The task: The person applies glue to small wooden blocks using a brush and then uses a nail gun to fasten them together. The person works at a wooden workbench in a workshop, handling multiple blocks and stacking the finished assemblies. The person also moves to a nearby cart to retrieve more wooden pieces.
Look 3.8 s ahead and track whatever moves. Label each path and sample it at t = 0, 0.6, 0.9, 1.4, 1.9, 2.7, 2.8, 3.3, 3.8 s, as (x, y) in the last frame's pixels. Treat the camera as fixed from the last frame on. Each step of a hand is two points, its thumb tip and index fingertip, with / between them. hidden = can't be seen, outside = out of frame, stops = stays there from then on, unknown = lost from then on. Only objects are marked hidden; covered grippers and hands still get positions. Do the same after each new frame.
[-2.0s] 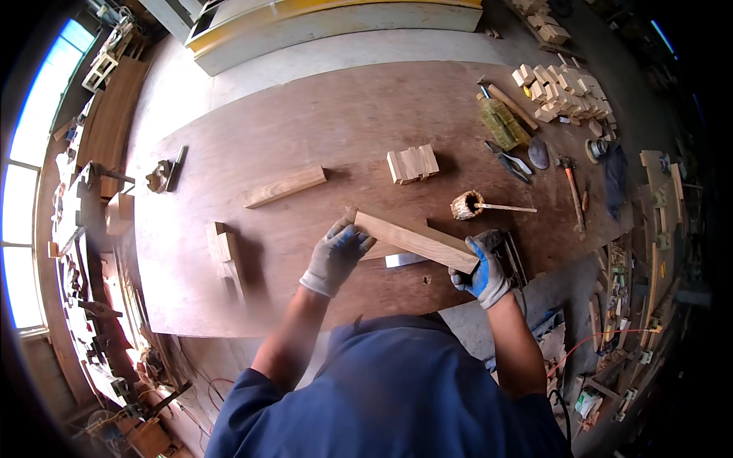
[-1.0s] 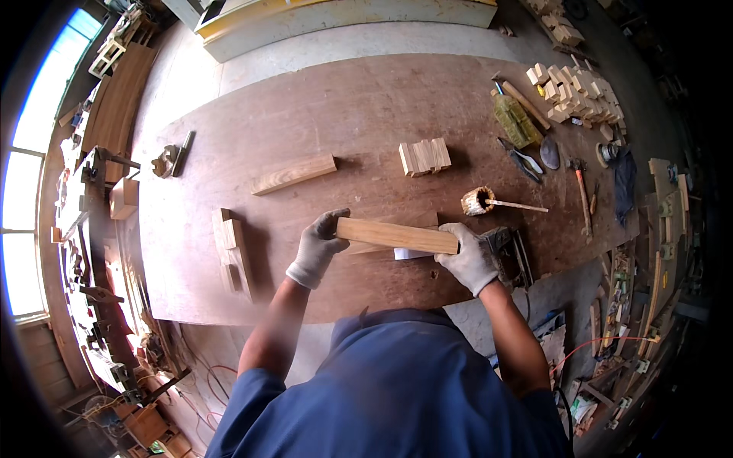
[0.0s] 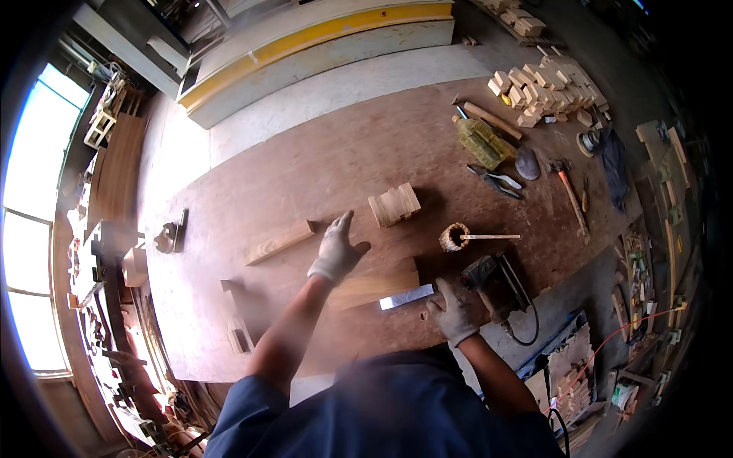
small wooden block: (377, 212) (352, 224) (418, 269) (429, 263) (407, 262) (425, 265) (422, 264) (426, 272) (465, 328)
glue brush with wooden handle: (489, 237) (489, 237) (489, 237) (489, 237) (489, 237) (469, 235) (480, 228) hidden hidden
left hand: (364, 244)/(350, 212) (366, 226)/(347, 206) (422, 289)/(399, 239) (433, 279)/(424, 255) (398, 259)/(410, 264) (413, 271)/(420, 265) (412, 269)/(418, 264) (414, 268)/(427, 270) (456, 340)/(465, 324)
right hand: (430, 303)/(439, 280) (427, 311)/(432, 298) (434, 277)/(421, 280) (427, 291)/(439, 291) (468, 243)/(473, 244) (453, 235)/(453, 236) (466, 226)/(465, 229) (462, 261)/(470, 249) (462, 347)/(471, 338)

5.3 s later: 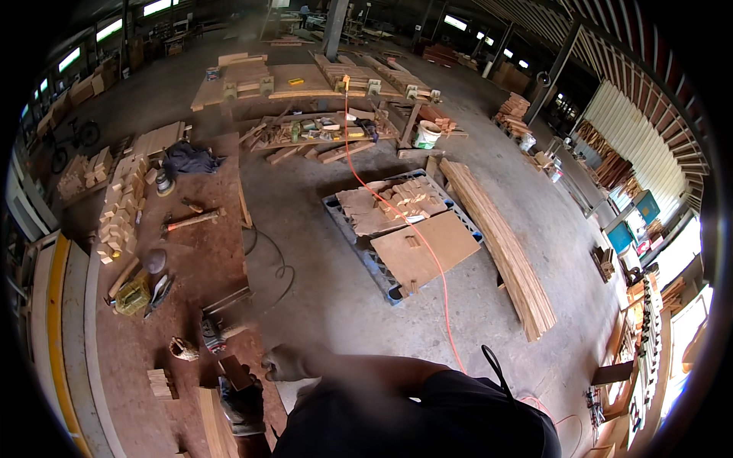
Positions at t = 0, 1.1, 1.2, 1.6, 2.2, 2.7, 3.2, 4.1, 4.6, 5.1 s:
small wooden block: (234, 372) (225, 376) (218, 376) (208, 398) (205, 387) (196, 379) (198, 377) (187, 363) stops
glue brush with wooden handle: hidden hidden hidden (186, 342) (180, 332) (181, 332) (182, 321) (187, 317) (176, 315) (181, 330)
left hand: (235, 376)/(232, 366) (220, 382)/(226, 369) (214, 385)/(221, 371) (214, 399)/(211, 393) (214, 384)/(209, 389) (196, 386)/(199, 381) (198, 384)/(199, 377) (203, 364)/(189, 357) (195, 366)/(183, 359) (177, 376)/(181, 360)
right hand: (269, 383)/(265, 372) (269, 372)/(272, 368) (264, 366)/(266, 363) (208, 347)/(203, 334) (178, 339)/(180, 340) (178, 340)/(185, 340) (179, 327)/(184, 331) (184, 301)/(188, 311) (176, 300)/(178, 310) (178, 314)/(183, 323)

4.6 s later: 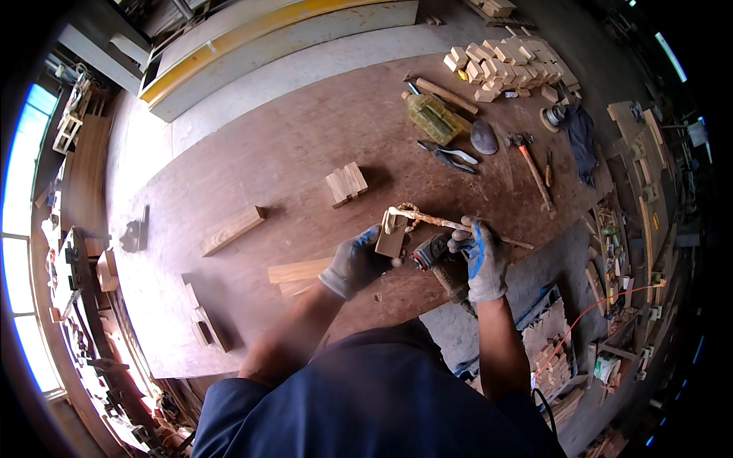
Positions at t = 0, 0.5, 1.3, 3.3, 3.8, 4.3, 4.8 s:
small wooden block: (392, 234) (390, 231) (386, 235) (374, 224) (370, 223) (375, 226) (378, 232)
glue brush with wooden handle: (460, 227) (451, 250) (463, 232) (445, 253) (435, 272) (439, 256) (449, 223)
left hand: (398, 255)/(400, 231) (374, 225)/(396, 224) (380, 233)/(394, 228) (381, 241)/(380, 224) (374, 234)/(376, 220) (358, 223)/(382, 218) (370, 236)/(383, 226)
right hand: (479, 223)/(464, 221) (469, 243)/(456, 243) (479, 229)/(468, 226) (456, 256)/(446, 255) (441, 276)/(434, 270) (439, 263)/(433, 256) (457, 231)/(449, 225)

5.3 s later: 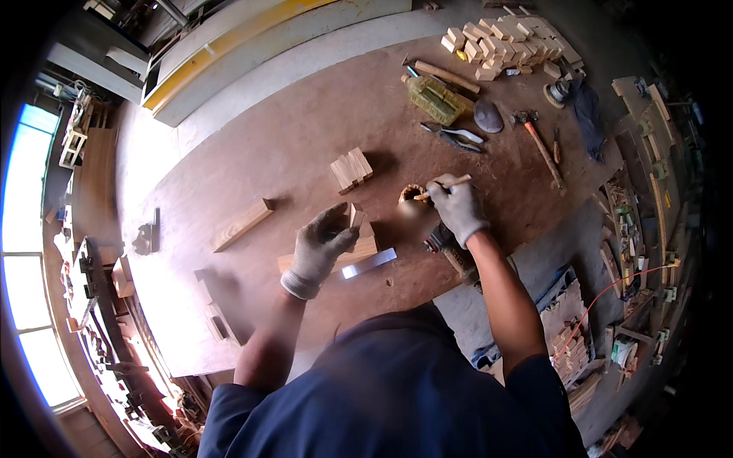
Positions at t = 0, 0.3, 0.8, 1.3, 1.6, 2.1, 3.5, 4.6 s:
long wooden bar: (329, 254) (329, 254) (329, 254) (329, 254) (329, 254) (323, 242) stops
small wooden block: (350, 218) (350, 243) (362, 243) (364, 244) (365, 245) (370, 250) stops
pneumatic nail gun: (460, 247) (460, 247) (463, 238) (464, 237) (463, 237) (465, 238) (434, 270) (430, 271)
left hand: (352, 232)/(348, 212) (349, 258)/(350, 228) (359, 260)/(363, 234) unknown
right hand: (431, 187)/(433, 187) (426, 207)/(434, 203) (444, 267)/(457, 244) (447, 267)/(457, 243) (447, 267)/(457, 242) (446, 266)/(457, 242) (421, 290)/(423, 289) (418, 291)/(420, 288)

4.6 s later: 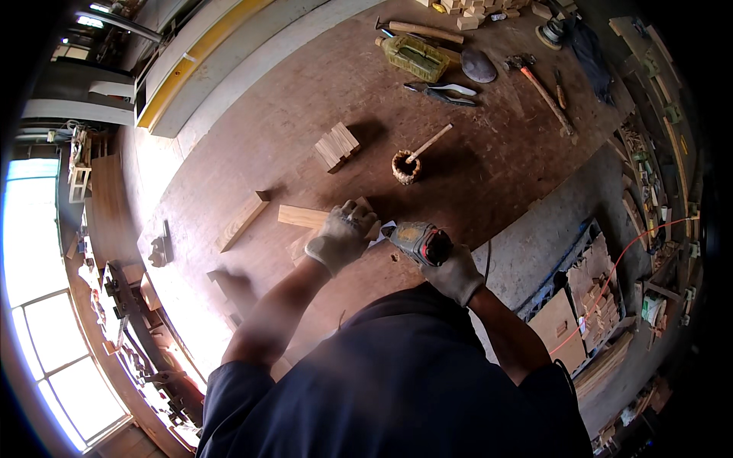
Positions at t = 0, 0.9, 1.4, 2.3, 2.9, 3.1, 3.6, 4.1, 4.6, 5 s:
long wooden bar: (322, 220) (323, 218) (323, 218) (323, 217) (328, 218) (330, 218) (336, 216) (341, 214) (339, 214) (321, 219)
pneumatic nail gun: (424, 245) (419, 257) (416, 258) (417, 257) (443, 228) (432, 191) (354, 162) (345, 169) (337, 181) (334, 186)
left hand: (371, 236)/(376, 220) (371, 239)/(378, 225) (371, 242)/(378, 225) (372, 241)/(379, 226) (381, 230)/(384, 216) (384, 223)/(385, 214) (400, 228)/(397, 218) (410, 225)/(405, 212) (415, 203)/(415, 185) (369, 191)/(392, 173)
right hand: (423, 264)/(426, 260) (423, 268)/(427, 255) (420, 272)/(424, 257) (420, 270)/(424, 256) (440, 248)/(443, 238) (436, 215)/(431, 194) (360, 178)/(370, 175) (352, 184)/(359, 177) (345, 194)/(358, 190) (341, 200)/(354, 190)

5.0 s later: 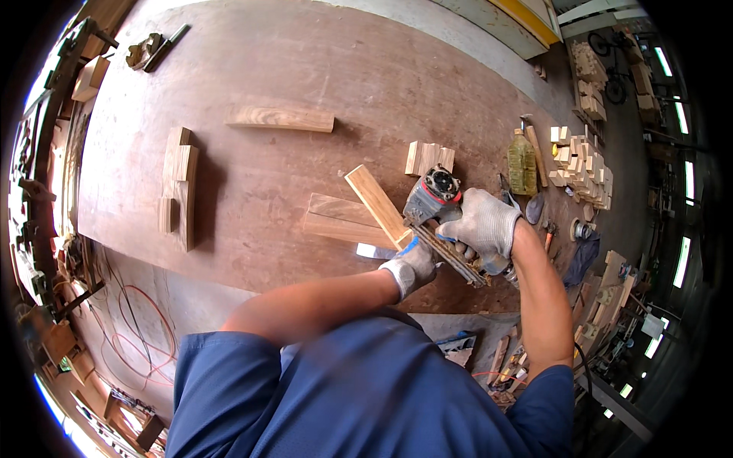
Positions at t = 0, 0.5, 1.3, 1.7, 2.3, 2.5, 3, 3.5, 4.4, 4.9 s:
long wooden bar: (383, 210) (383, 211) (383, 210) (382, 210) (381, 207) (380, 209) (374, 226) (371, 222) (206, 200) (216, 194)
pneumatic nail gun: (442, 213) (444, 209) (431, 213) (434, 214) (486, 298) (491, 287) (468, 275) stops
left hand: (436, 227)/(456, 229) (438, 243)/(457, 236) (451, 253)/(464, 241) (432, 256)/(445, 243) (406, 244)/(412, 236) (400, 239)/(412, 229) (397, 247)/(407, 225) (398, 239)/(399, 225) (235, 177)/(210, 159) (290, 127)/(294, 103)
right hand: (445, 232)/(450, 231) (448, 226)/(451, 224) (435, 225)/(442, 229) (438, 228)/(443, 229) (479, 309)/(479, 306) (480, 294)/(484, 295) (445, 283)/(469, 269) stops

